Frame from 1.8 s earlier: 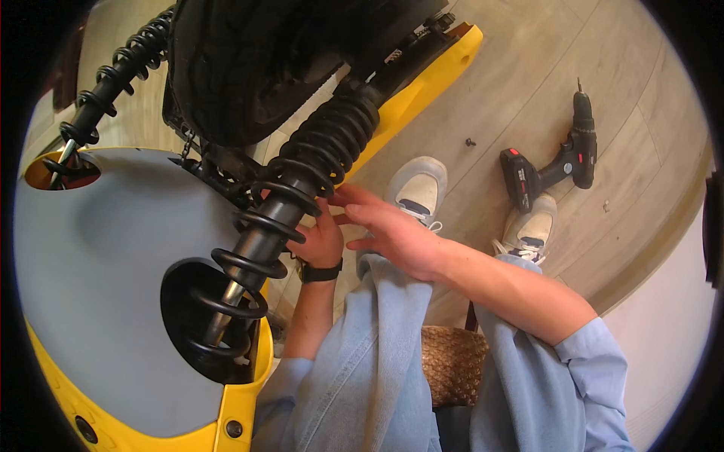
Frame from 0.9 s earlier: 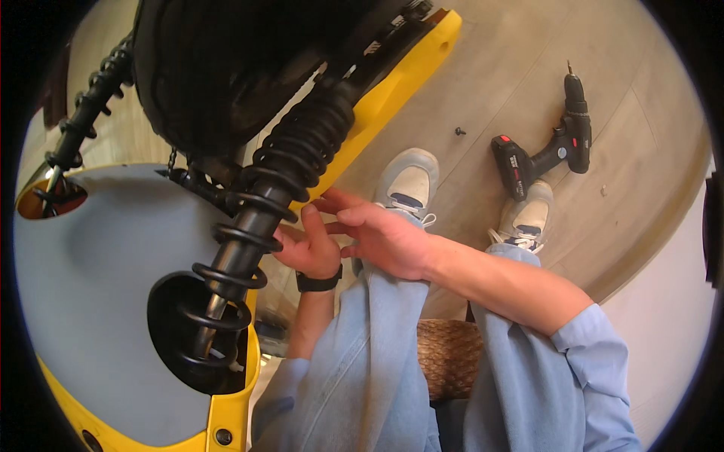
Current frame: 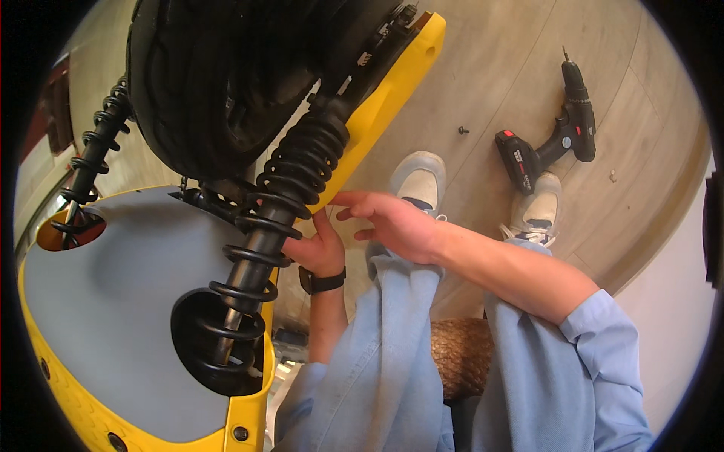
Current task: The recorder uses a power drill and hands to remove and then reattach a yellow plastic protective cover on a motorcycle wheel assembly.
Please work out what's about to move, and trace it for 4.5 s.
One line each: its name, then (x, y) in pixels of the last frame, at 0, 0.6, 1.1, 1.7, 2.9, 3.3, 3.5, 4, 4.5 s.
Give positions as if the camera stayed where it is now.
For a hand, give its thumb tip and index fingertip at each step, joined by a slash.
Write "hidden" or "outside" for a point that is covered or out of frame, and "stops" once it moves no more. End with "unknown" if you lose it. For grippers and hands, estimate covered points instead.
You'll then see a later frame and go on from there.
black cordless power drill: (561, 139) (561, 139) (561, 139) (561, 139) (567, 144) (585, 158) (628, 195) (470, 248) (453, 229)
left hand: (317, 201)/(276, 202) (294, 226)/(309, 189) (288, 222)/(297, 197) (293, 227)/(291, 202) (271, 223)/(280, 199) (271, 222)/(280, 197) (276, 220)/(286, 193) (269, 216)/(279, 190) (273, 215)/(287, 187)
right hand: (355, 210)/(324, 199) (349, 216)/(318, 208) (342, 222)/(314, 205) (323, 203)/(323, 197) (552, 141)/(560, 151) (561, 158)/(562, 156) (574, 205)/(610, 171) (451, 247)/(442, 222) (437, 221)/(430, 206)

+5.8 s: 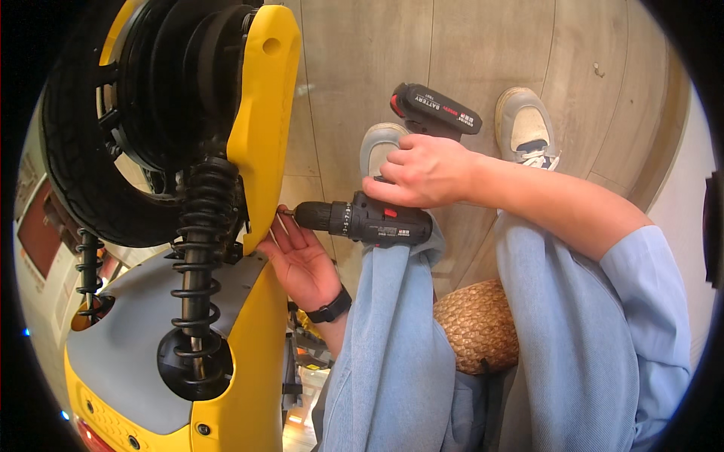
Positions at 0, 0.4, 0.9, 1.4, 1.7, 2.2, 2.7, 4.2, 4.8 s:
left hand: (256, 246)/(262, 217) (253, 247)/(265, 215) (254, 247)/(266, 216) (258, 248)/(266, 217) (378, 242)/(332, 192) (390, 224)/(362, 187) (390, 215)/(339, 198) stops
right hand: (394, 187)/(380, 180) (391, 181)/(384, 175) (392, 181)/(385, 177) (395, 184)/(387, 179) (394, 183)/(381, 179) (398, 181)/(379, 178) (399, 189)/(379, 184) (397, 187)/(395, 186) (400, 188)/(395, 185)

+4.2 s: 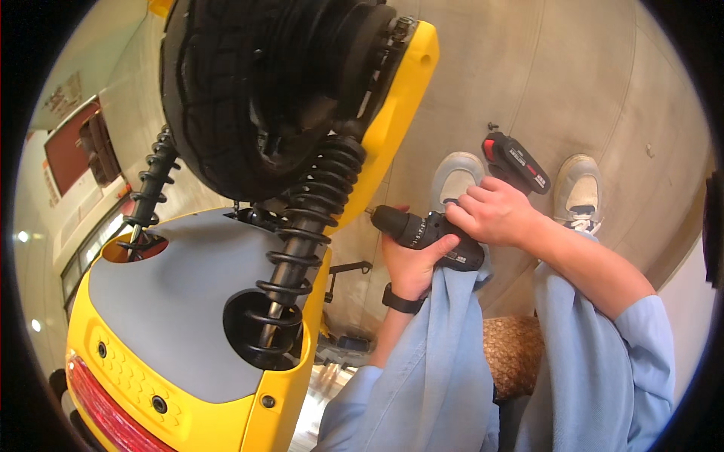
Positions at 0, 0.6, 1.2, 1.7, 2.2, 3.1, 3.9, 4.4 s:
black cordless power drill: (462, 220) (460, 221) (458, 219) (458, 218) (455, 213) (465, 215) (580, 211) (585, 264)
small black screw: (492, 127) (492, 127) (492, 127) (492, 127) hidden hidden (467, 143) (528, 144)
left hand: (455, 239)/(409, 208) (456, 234)/(410, 211) (452, 233)/(407, 208) (450, 232)/(404, 205) (448, 231)/(399, 200) (366, 217)/(388, 198) (473, 136)/(469, 117) (505, 140)/(513, 129)
right hand: (464, 214)/(463, 213) (464, 216)/(462, 212) (463, 213)/(460, 209) (459, 211)/(456, 206) (458, 207)/(452, 203) (463, 210)/(442, 194) (578, 203)/(579, 183) (582, 259)/(584, 236)

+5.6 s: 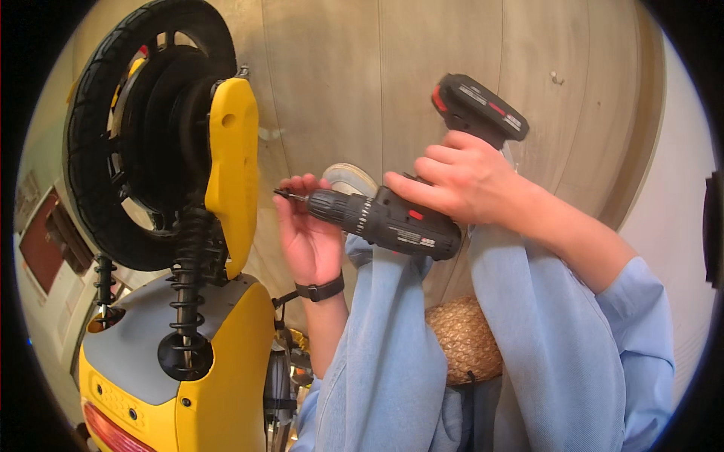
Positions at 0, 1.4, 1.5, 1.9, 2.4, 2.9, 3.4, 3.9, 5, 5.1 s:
black cordless power drill: (427, 192) (386, 160) (385, 158) (384, 162) (383, 161) (385, 161) (382, 160) stops
left hand: (273, 202)/(288, 183) (340, 178)/(331, 148) (340, 178)/(331, 148) (340, 181)/(328, 153) (338, 179)/(325, 152) (337, 181)/(324, 153) (289, 173)/(300, 150) (267, 173)/(267, 154) stops
right hand: (428, 188)/(404, 179) (387, 147)/(367, 142) (387, 147)/(367, 143) (385, 150)/(366, 145) (384, 149)/(373, 145) (384, 150)/(376, 148) (385, 148)/(368, 144) stops

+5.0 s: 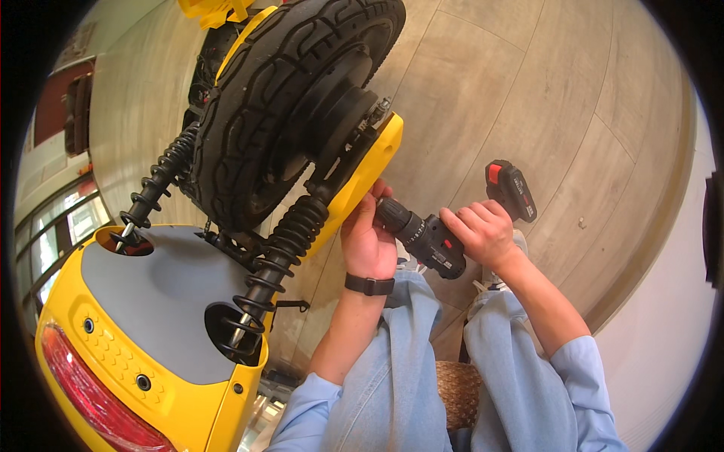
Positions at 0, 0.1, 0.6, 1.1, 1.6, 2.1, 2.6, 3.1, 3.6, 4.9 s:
black cordless power drill: (454, 231) (454, 231) (454, 231) (455, 229) (451, 231) (449, 232) (450, 233) (450, 234) (454, 223) (481, 240)
left hand: (365, 194)/(365, 179) (366, 194)/(365, 179) (376, 205)/(377, 185) (418, 224)/(416, 203) (413, 221)/(414, 201) (342, 181)/(356, 175) (343, 185)/(352, 176) (342, 184)/(353, 177) (343, 189)/(355, 176) (341, 190)/(349, 177)

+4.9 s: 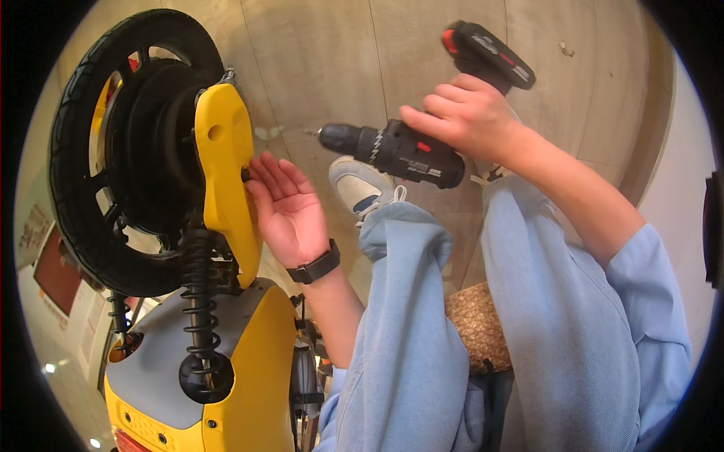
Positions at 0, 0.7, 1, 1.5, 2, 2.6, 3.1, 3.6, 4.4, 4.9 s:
black cordless power drill: (434, 132) (446, 132) (410, 149) (390, 150) (391, 141) (385, 140) (381, 137) (384, 130) stops
left hand: (246, 184)/(246, 167) (251, 206)/(245, 177) (256, 211)/(244, 176) (259, 211)/(246, 176) (307, 198)/(304, 165) (387, 194)/(364, 164) (384, 190)/(362, 162) (388, 184)/(360, 154) (370, 181)/(344, 131) (384, 180)/(354, 134)
right hand: (432, 120)/(414, 119) (443, 123)/(429, 109) (402, 139)/(388, 137) (382, 141)/(360, 140) (377, 130)/(369, 133) (369, 132)/(366, 132) (369, 124)/(363, 127) (368, 119)/(361, 123) (372, 119)/(362, 126) (386, 120)/(353, 117)

